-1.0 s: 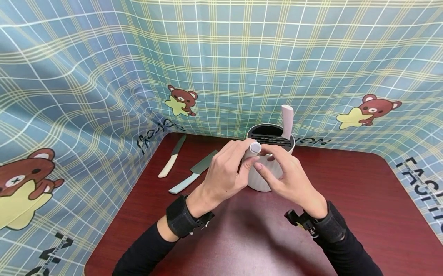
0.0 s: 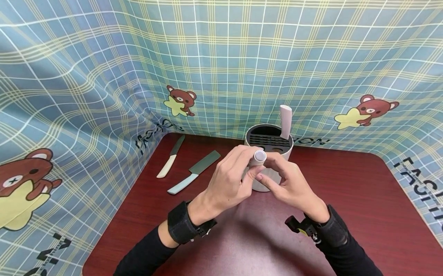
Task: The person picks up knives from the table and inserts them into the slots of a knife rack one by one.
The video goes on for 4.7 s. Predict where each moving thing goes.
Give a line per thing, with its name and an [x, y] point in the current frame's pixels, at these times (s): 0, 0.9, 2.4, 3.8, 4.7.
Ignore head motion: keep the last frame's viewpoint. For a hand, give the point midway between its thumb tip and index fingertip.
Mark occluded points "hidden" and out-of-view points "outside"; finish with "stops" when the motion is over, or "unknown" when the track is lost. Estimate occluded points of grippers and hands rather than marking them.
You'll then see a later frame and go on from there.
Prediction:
white-handled kitchen knife: [255, 162] [261, 166] [294, 137] [296, 103] [290, 104]
left hand: [263, 160] [267, 157] [246, 139] [253, 143] [255, 148]
right hand: [258, 169] [260, 170] [312, 118] [315, 81] [305, 84]

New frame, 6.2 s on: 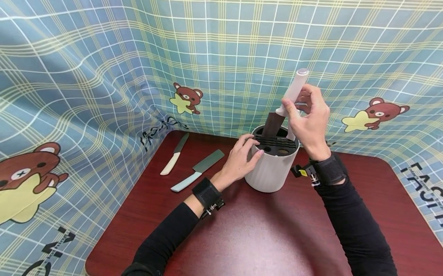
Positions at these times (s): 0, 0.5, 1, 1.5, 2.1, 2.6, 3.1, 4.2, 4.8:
white-handled kitchen knife: [283, 110] [277, 114] [272, 118] [270, 122] [269, 124] [269, 127] stops
right hand: [291, 93] [284, 98] [277, 103] [274, 107] [271, 112] [270, 115] [268, 117] [265, 122] [265, 121]

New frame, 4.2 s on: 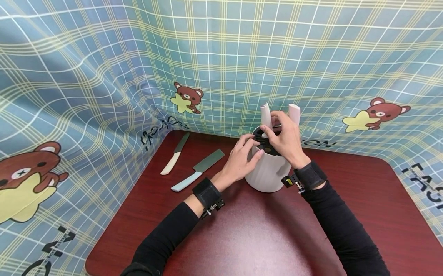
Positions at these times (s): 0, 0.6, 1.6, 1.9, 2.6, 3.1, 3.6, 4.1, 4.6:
left hand: [262, 149] [262, 149] [259, 145] [258, 145] [250, 157] [237, 161] [214, 153] [195, 150] [182, 154]
right hand: [266, 122] [266, 121] [276, 113] [274, 118] [259, 143] [248, 163] [241, 174] [237, 181] [232, 190]

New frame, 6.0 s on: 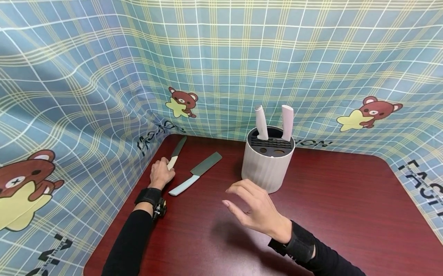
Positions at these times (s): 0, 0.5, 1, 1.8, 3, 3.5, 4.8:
small cream-handled knife: [173, 160] [173, 160] [173, 154] [173, 147] [176, 133] [182, 131] [211, 144]
left hand: [170, 166] [170, 165] [170, 159] [172, 148] [176, 130] [184, 126] [213, 133]
right hand: [225, 198] [226, 197] [226, 196] [227, 196] [229, 192] [233, 186] [241, 165]

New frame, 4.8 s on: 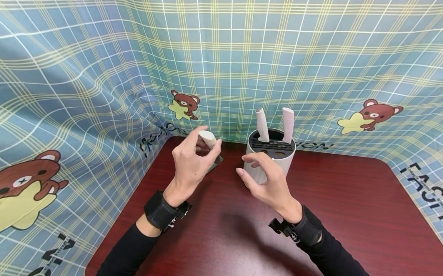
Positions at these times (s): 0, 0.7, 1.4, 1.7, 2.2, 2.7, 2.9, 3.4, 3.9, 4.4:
small cream-handled knife: [212, 143] [226, 154] [233, 162] [234, 163] [238, 164] [250, 157] [259, 153] [281, 141] [301, 129] [312, 120]
left hand: [214, 134] [229, 146] [236, 153] [239, 157] [244, 159] [250, 155] [247, 150] [242, 143] [249, 145] [256, 147]
right hand: [241, 166] [238, 162] [236, 168] [238, 169] [242, 168] [251, 159] [259, 152] [286, 134] [311, 119] [324, 110]

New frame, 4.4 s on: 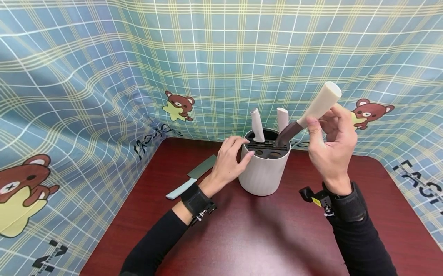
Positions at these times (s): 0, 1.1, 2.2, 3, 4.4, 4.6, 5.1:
small cream-handled knife: [305, 120] [305, 119] [296, 121] [293, 124] stops
right hand: [316, 111] [313, 108] [303, 108] [296, 112] stops

